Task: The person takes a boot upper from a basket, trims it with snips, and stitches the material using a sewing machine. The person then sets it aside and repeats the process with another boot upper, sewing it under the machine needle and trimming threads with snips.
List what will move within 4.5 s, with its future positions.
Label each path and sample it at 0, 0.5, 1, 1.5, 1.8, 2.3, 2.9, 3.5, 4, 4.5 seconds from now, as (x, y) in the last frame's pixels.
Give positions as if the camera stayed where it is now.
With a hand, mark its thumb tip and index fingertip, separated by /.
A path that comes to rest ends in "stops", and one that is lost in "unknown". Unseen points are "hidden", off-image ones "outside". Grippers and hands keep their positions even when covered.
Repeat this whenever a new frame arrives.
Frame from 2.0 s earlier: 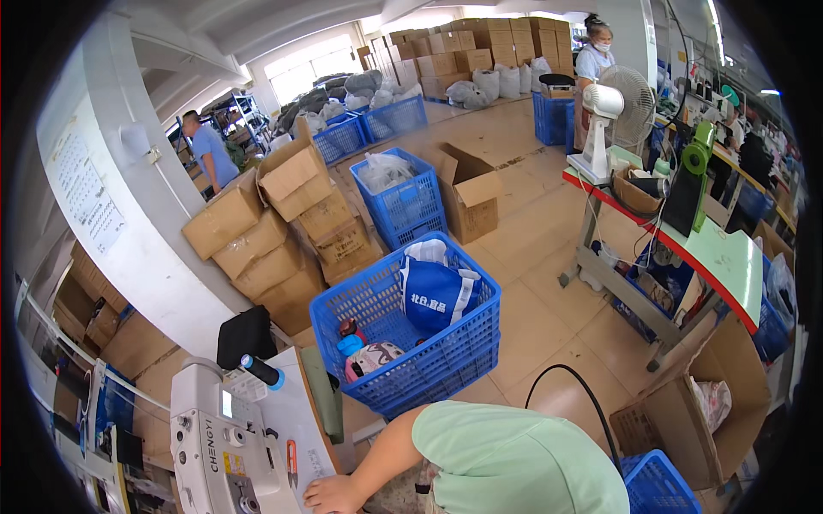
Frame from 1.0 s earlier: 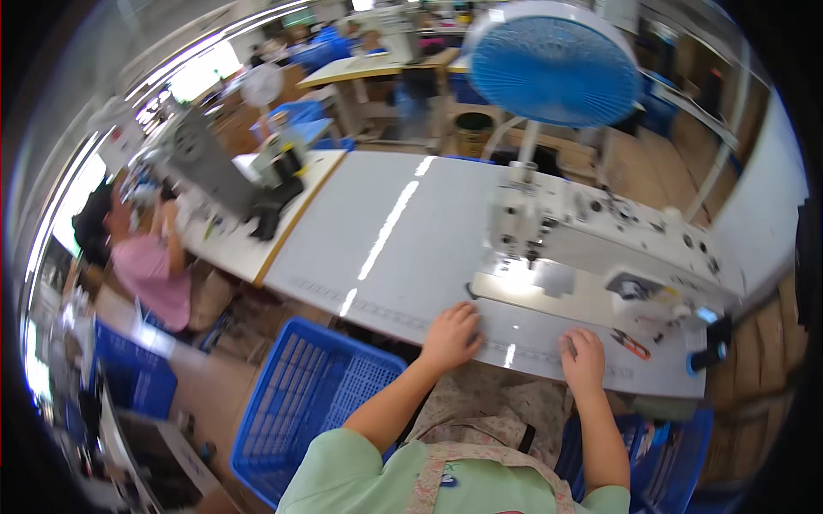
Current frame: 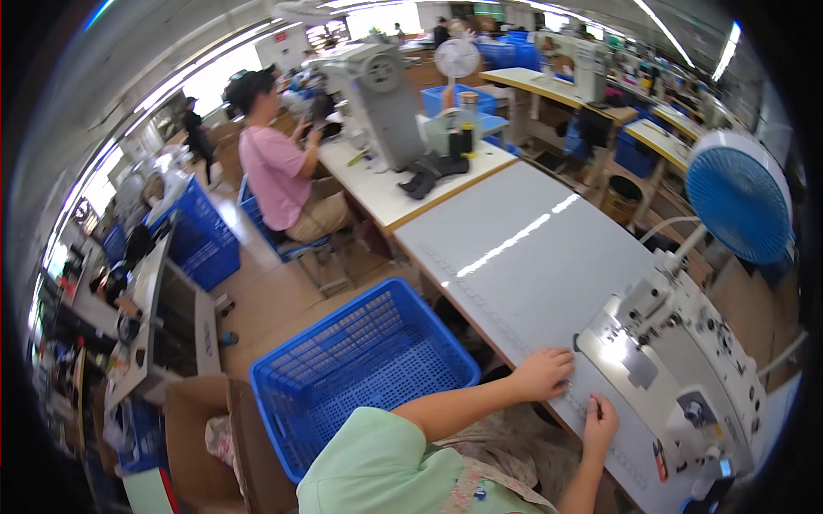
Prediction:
brown and black boot upper: hidden (300, 143) (300, 143) (300, 143) (300, 143) (403, 362) (393, 355) (405, 339) (501, 370) (536, 425)
left hand: (563, 386)/(569, 368) (571, 382)/(570, 371) (571, 383)/(571, 372) (568, 384)/(568, 374) (563, 385)/(567, 375) (406, 390)/(411, 371) (388, 349)/(385, 342) (342, 305)/(338, 288) (512, 449)/(535, 440) (539, 377)/(554, 356)
right hand: (593, 401)/(593, 398) (594, 395)/(594, 391) (596, 404)/(597, 403) (600, 405)/(598, 404) (602, 406)/(600, 404) (600, 412)/(599, 409) (595, 412)/(595, 409) (495, 402)/(496, 386) (478, 407)/(506, 364) (552, 421)/(587, 398)

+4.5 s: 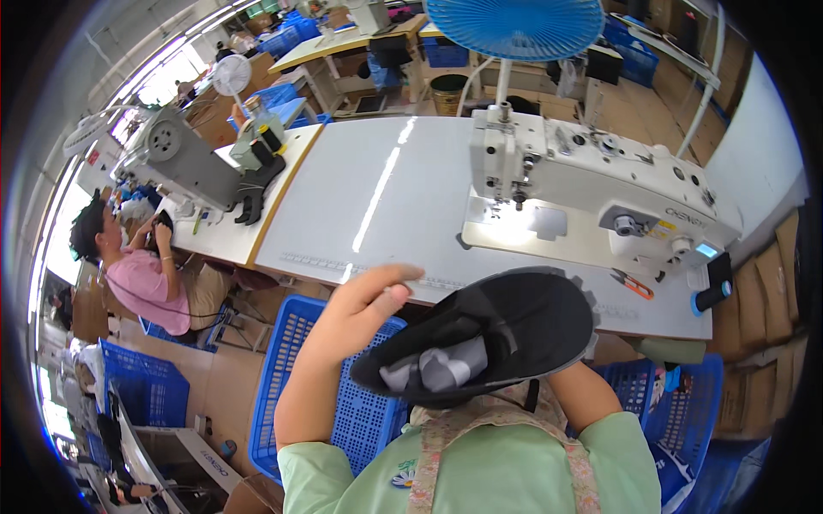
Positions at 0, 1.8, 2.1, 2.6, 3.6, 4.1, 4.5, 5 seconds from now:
brown and black boot upper: (482, 337) (457, 292) (454, 292) (454, 296) (455, 300) (454, 305) (449, 308) (446, 310)
left hand: (418, 306)/(424, 276) (431, 254)/(432, 255) (436, 251)/(434, 252) (443, 247)/(437, 245) (491, 290)/(478, 259) (489, 291)/(481, 253) (491, 292)/(486, 251) (492, 288)/(479, 249)
right hand: (493, 323)/(511, 282) (535, 295)/(531, 276) (514, 276)/(502, 242) (509, 274)/(499, 249) (512, 272)/(499, 258) stops

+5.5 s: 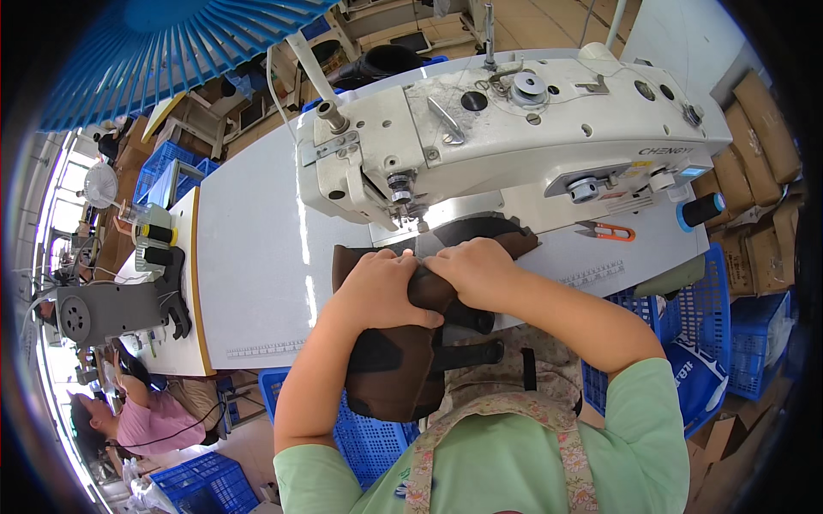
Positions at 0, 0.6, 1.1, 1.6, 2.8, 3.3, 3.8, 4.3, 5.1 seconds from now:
brown and black boot upper: (406, 332) (407, 324) (411, 315) (414, 310) (414, 311) (413, 311) (413, 311) (413, 309) (413, 299)
left hand: (435, 326)/(409, 259) (430, 309)/(407, 261) (435, 296)/(404, 255) (442, 288)/(407, 247) (440, 290)/(408, 249) (440, 289)/(408, 249) (443, 290)/(406, 252) (442, 290)/(410, 248) (411, 308)/(389, 245)
right hand: (454, 285)/(440, 270) (460, 268)/(439, 259) (460, 251)/(429, 241) (457, 240)/(439, 233) (461, 242)/(440, 235) (461, 241)/(441, 235) (462, 242)/(438, 235) (459, 241)/(439, 235) (460, 243)/(425, 240)

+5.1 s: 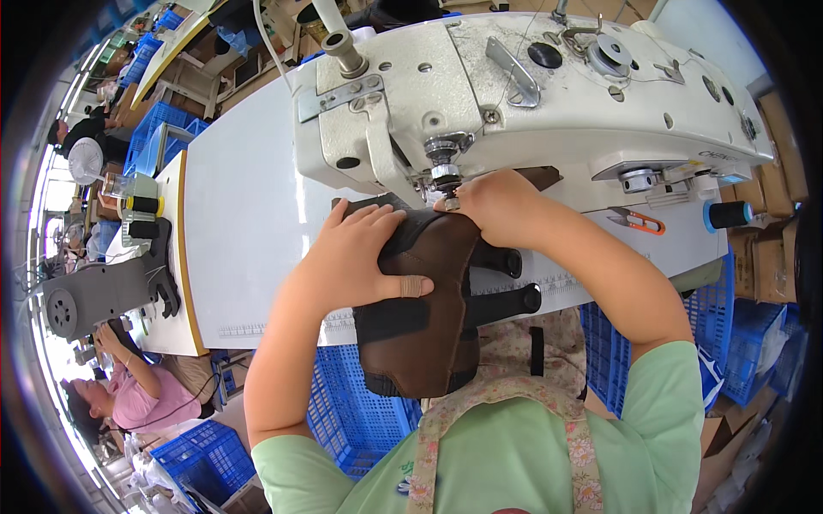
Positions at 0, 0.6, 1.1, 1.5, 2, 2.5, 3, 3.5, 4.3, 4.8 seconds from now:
brown and black boot upper: (427, 280) (421, 285) (425, 278) (423, 278) (425, 280) (422, 288) (402, 357) (334, 401) (231, 62) (341, 32)
left hand: (427, 293)/(401, 216) (431, 281)/(400, 216) (430, 268)/(401, 204) (430, 268)/(402, 205) (433, 267)/(405, 205) (430, 267)/(403, 211) (361, 300)/(335, 267) (289, 360)/(273, 333) (214, 103)/(230, 90) (322, 54)/(314, 53)
right hand: (482, 217)/(440, 211) (489, 208)/(471, 205) (476, 197)/(459, 190) (481, 196)/(458, 193) (479, 193)/(449, 187) (482, 201)/(457, 196) (457, 297)/(437, 271) (470, 326)/(445, 294) (521, 259)/(521, 231) (522, 260)/(519, 233)

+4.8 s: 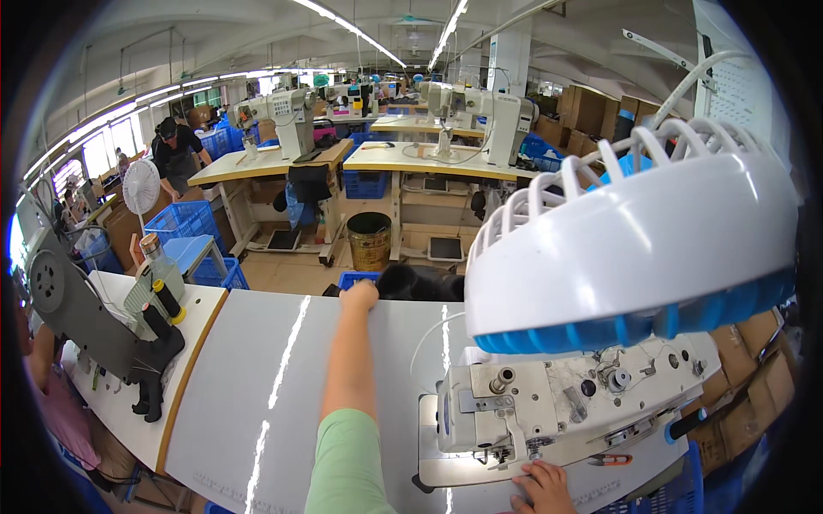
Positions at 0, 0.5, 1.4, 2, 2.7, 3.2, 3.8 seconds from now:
left hand: (378, 288)/(369, 281) (379, 281)/(378, 283) (300, 445)/(299, 428) outside outside outside (441, 433)/(432, 425)
right hand: (519, 498)/(520, 480) (519, 497)/(521, 478) (516, 483)/(517, 464) (518, 464)/(517, 445) (522, 459)/(522, 437) (509, 487)/(516, 463) (507, 502)/(516, 480)

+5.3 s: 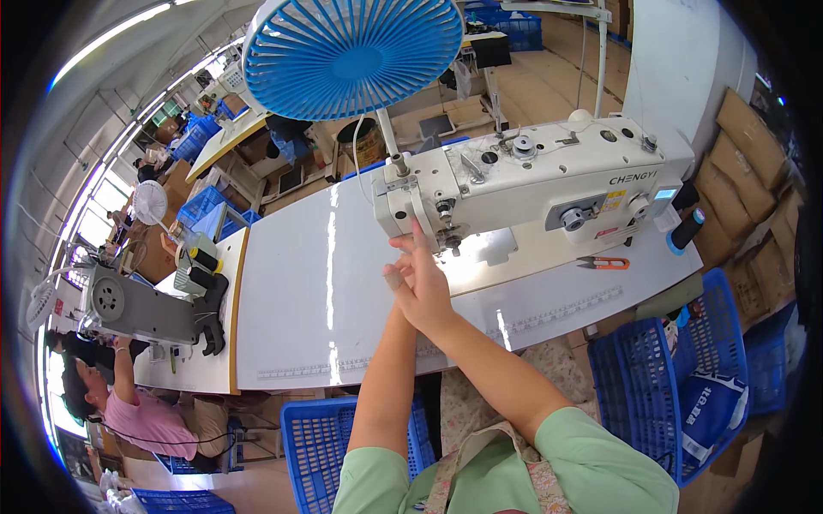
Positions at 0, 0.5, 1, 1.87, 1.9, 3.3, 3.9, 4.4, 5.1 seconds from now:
left hand: (441, 275)/(438, 275) (443, 274)/(439, 277) (433, 275)/(428, 276) (425, 272)/(420, 272) (423, 270)/(419, 270) (426, 338)/(421, 323) stops
right hand: (383, 272)/(415, 225) (381, 270)/(410, 233) (421, 286)/(421, 265) (441, 284)/(438, 271) (441, 283)/(438, 270) (446, 288)/(452, 290) (474, 295)/(477, 296) stops

